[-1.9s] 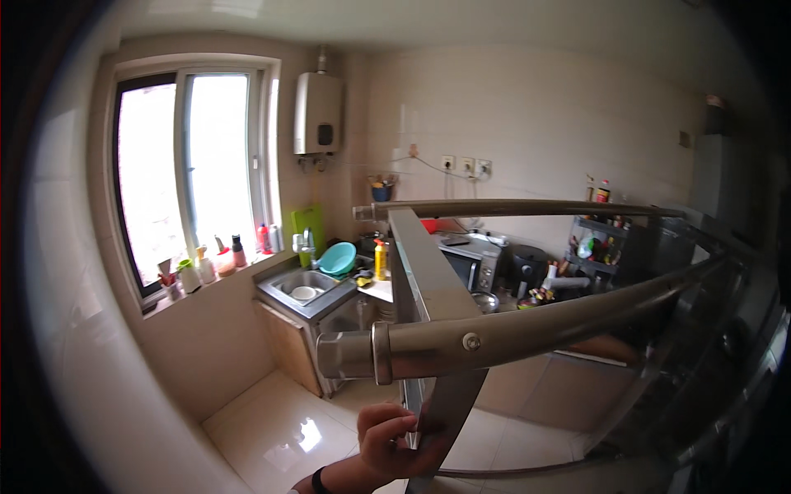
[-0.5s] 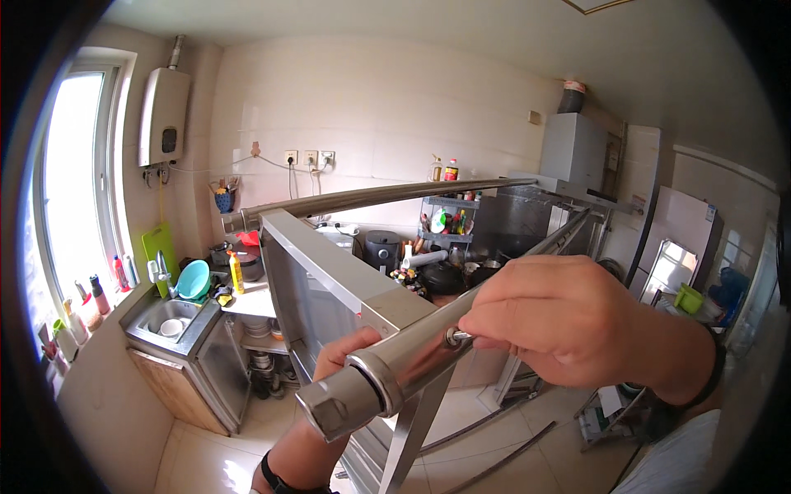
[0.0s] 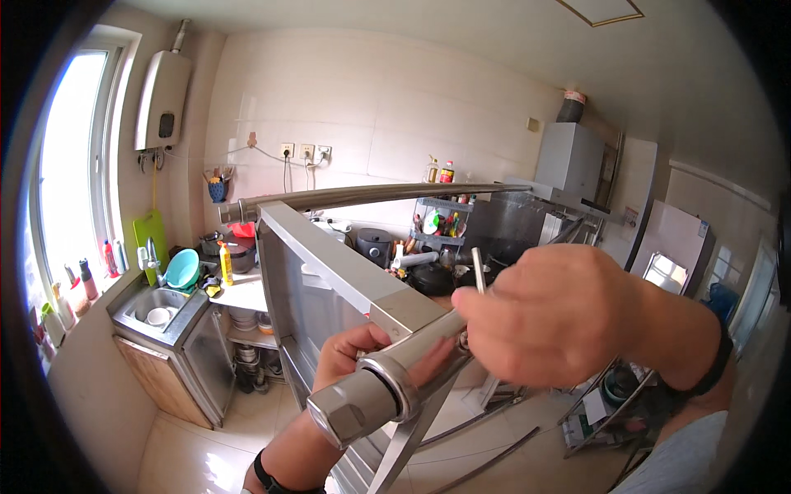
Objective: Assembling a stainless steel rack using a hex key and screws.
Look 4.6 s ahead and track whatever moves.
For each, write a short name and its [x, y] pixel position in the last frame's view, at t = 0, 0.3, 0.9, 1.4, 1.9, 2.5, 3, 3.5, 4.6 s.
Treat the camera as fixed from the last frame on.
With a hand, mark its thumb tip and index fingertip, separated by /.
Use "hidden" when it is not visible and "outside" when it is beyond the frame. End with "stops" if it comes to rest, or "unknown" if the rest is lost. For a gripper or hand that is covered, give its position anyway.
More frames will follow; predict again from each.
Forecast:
stainless steel tube leg with foot: [439, 340] [439, 340] [439, 340] [439, 340] [439, 340] [473, 295] [472, 278] [465, 265] [520, 273]
stainless steel rack frame with shelf panel: [319, 296] [319, 296] [319, 296] [319, 296] [319, 296] [308, 285] [264, 279] [272, 278] [341, 303]
silver hex key: [478, 272] [496, 317] [511, 399] [507, 288] [545, 343] [531, 305] hidden hidden hidden
long silver screw: [465, 341] [465, 344] [468, 347] [465, 351] [464, 349] [339, 328] [286, 340] [293, 319] [391, 353]
left hand: [420, 359]/[405, 346] [422, 367]/[408, 350] [415, 373]/[406, 349] [405, 366]/[400, 350] [416, 378]/[408, 345] [355, 382]/[326, 345] [332, 390]/[294, 347] [356, 402]/[310, 353] [445, 402]/[387, 357]
right hand: [504, 341]/[498, 337] [516, 324]/[517, 319] [483, 349]/[496, 360] [503, 351]/[498, 348] [535, 322]/[526, 311] [546, 277]/[526, 287] [544, 244]/[540, 261] [538, 234]/[535, 251] [587, 245]/[579, 265]

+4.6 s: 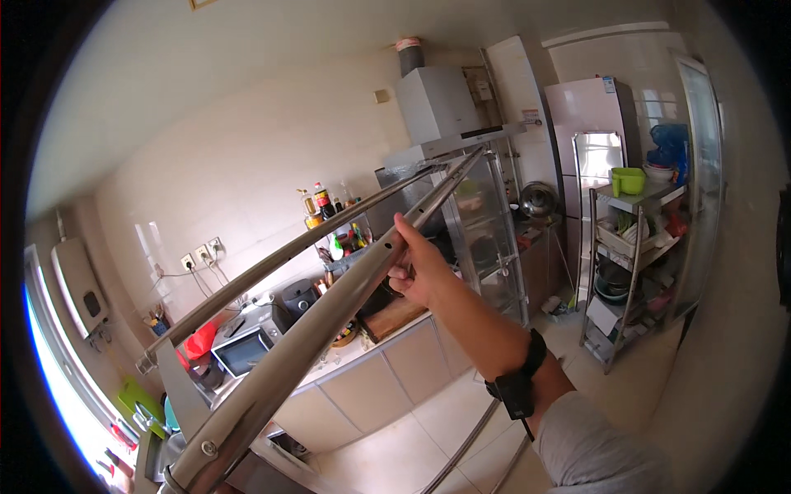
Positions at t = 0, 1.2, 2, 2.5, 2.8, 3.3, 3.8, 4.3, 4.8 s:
stainless steel tube leg with foot: [346, 294] [291, 301] [263, 314] [280, 305] [267, 304] [280, 323] [223, 298] [171, 320] [114, 361]
stainless steel rack frame with shelf panel: [192, 414] [213, 457] [202, 454] [210, 444] [205, 449] [208, 449] [217, 467] [218, 492] outside
silver hex key: hidden hidden hidden hidden hidden hidden [318, 308] [265, 358] hidden
long silver screw: [210, 448] [140, 460] [135, 449] [136, 432] [131, 432] [124, 444] hidden hidden hidden
left hand: [254, 482]/[201, 454] [222, 492]/[175, 479] [206, 482]/[165, 470] [198, 471]/[165, 455] [202, 486]/[178, 470] outside/[183, 481] outside outside unknown
right hand: [400, 217]/[402, 246] [326, 241]/[333, 266] [294, 251]/[301, 274] [314, 247]/[318, 274] [307, 249]/[307, 276] [308, 278]/[310, 299] [297, 264]/[301, 286] [232, 307]/[235, 340] [160, 405]/[171, 430]

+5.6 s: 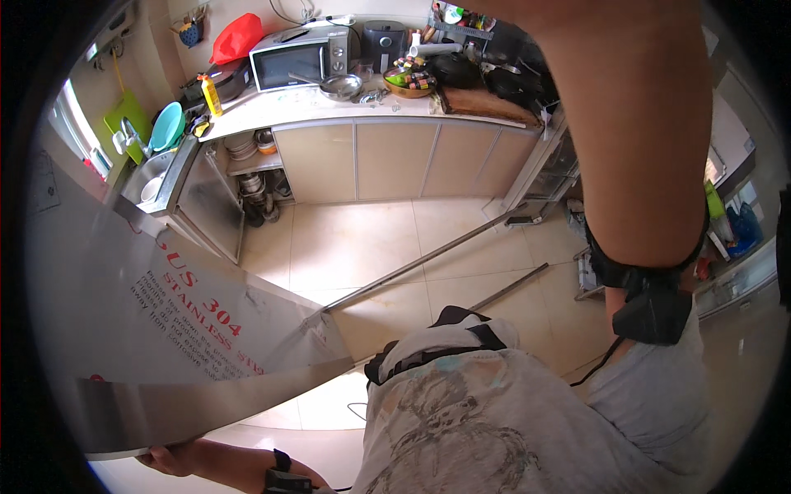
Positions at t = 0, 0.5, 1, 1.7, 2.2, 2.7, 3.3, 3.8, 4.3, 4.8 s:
stainless steel tube leg with foot: outside outside [459, 54] [365, 76] [365, 76] [295, 56] [328, 53] [332, 33] [198, 84] [227, 44]
stainless steel rack frame with shelf panel: [173, 327] [165, 249] [123, 134] [186, 254] [186, 254] [161, 255] [160, 219] [157, 227] [141, 229] [120, 249]
left hand: [147, 443]/[119, 425] [171, 366]/[138, 357] [175, 333]/[148, 329] [200, 399]/[191, 404] unknown

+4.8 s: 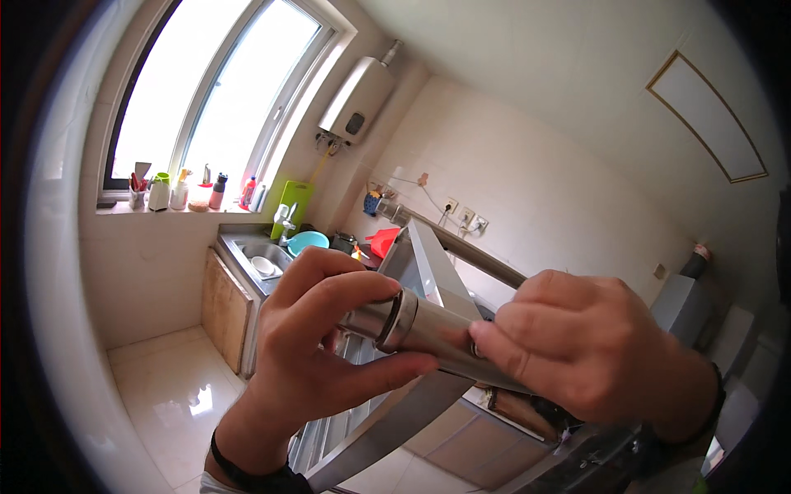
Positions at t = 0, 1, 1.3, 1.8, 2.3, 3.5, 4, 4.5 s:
stainless steel tube leg with foot: [447, 340] [488, 345] [493, 341] [560, 317] [587, 307] [602, 330] [625, 322] [626, 317]
stainless steel rack frame with shelf panel: [402, 395] [365, 333] stops
silver hex key: [510, 363] [557, 396] [568, 379] [529, 388] hidden hidden hidden hidden
long silver screw: [477, 346] [440, 344] [449, 347] hidden hidden [448, 344] stops
left hand: [431, 373]/[389, 285] [429, 378]/[394, 292] [428, 374]/[392, 290] [426, 352]/[395, 286] [388, 332]/[358, 262] [440, 361]/[441, 338] [437, 359]/[451, 346] [438, 349]/[451, 340]
right hand: [514, 353]/[500, 333] [490, 371]/[490, 352] [497, 363]/[497, 340] [480, 395]/[484, 311] [514, 373]/[491, 308] [517, 378]/[479, 302] [518, 381]/[475, 292] [496, 378]/[486, 311]

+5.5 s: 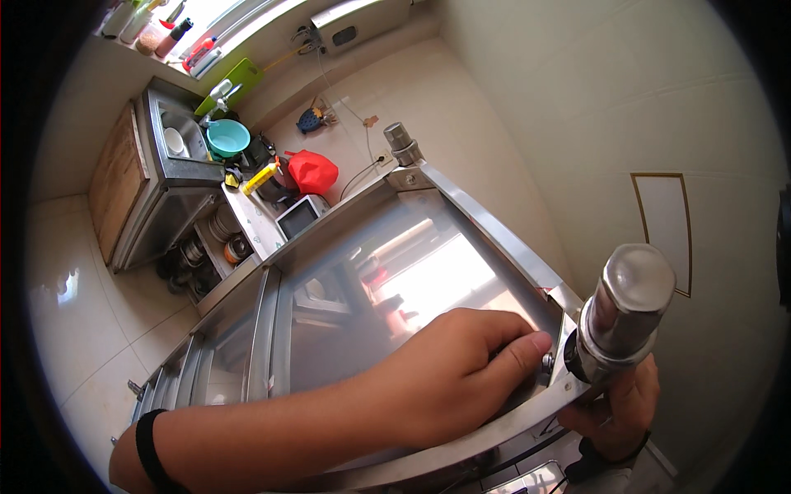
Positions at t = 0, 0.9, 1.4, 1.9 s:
left hand: [539, 379]/[535, 366] [540, 367]/[535, 366] [540, 369]/[538, 366] [541, 353]/[538, 357]

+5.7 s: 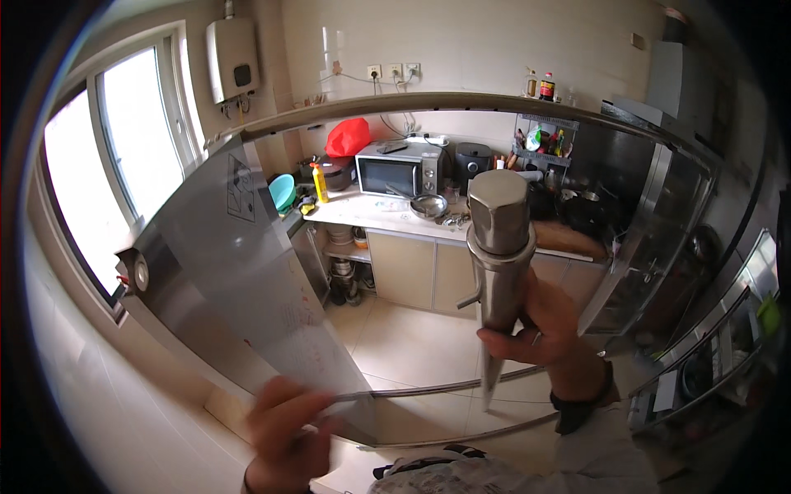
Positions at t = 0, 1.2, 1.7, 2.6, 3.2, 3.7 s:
stainless steel tube leg with foot: [499, 290] [505, 339] [467, 351] [408, 448] [396, 454] [431, 415]
silver hex key: [536, 338] [552, 313] [564, 333] [474, 362] [465, 344] [458, 333]
long silver screw: [468, 301] [515, 305] [521, 322] [425, 394] [397, 410] [417, 340]
small metal clamp nut: hidden hidden [430, 387] [378, 423] [380, 423] [421, 343]
left hand: [334, 408]/[325, 393] [482, 365]/[451, 325] [467, 379]/[403, 322] [430, 472]/[367, 448] [415, 478]/[378, 452] [482, 417]/[413, 351]
right hand: [483, 335]/[514, 251] [519, 315]/[502, 301] [530, 318]/[527, 306] [435, 398]/[429, 384] [419, 410]/[408, 401] [436, 349]/[428, 339]

